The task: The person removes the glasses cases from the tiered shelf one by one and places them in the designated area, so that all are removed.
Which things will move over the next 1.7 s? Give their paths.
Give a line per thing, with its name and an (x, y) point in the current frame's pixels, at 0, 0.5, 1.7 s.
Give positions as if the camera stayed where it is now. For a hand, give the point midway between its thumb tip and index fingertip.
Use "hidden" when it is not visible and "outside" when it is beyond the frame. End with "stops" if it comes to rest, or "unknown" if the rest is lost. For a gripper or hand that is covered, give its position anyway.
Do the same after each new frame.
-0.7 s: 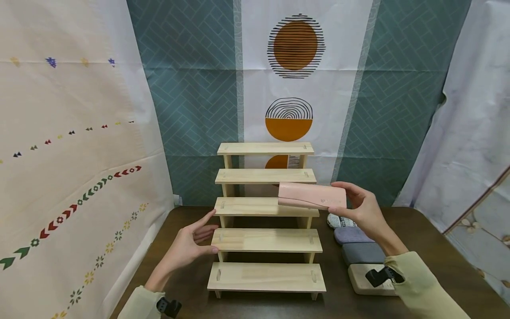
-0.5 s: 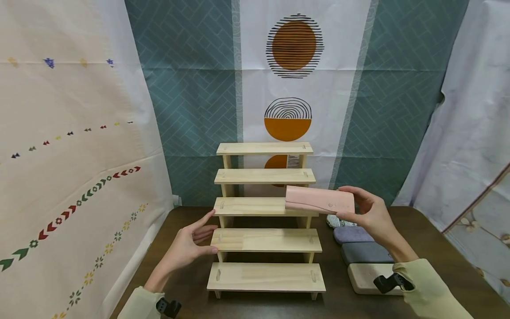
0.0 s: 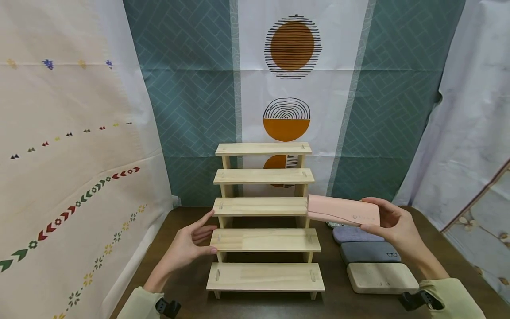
pink glasses case: (343, 211) (373, 221) (427, 246)
right hand: (362, 214) (393, 225) (446, 248)

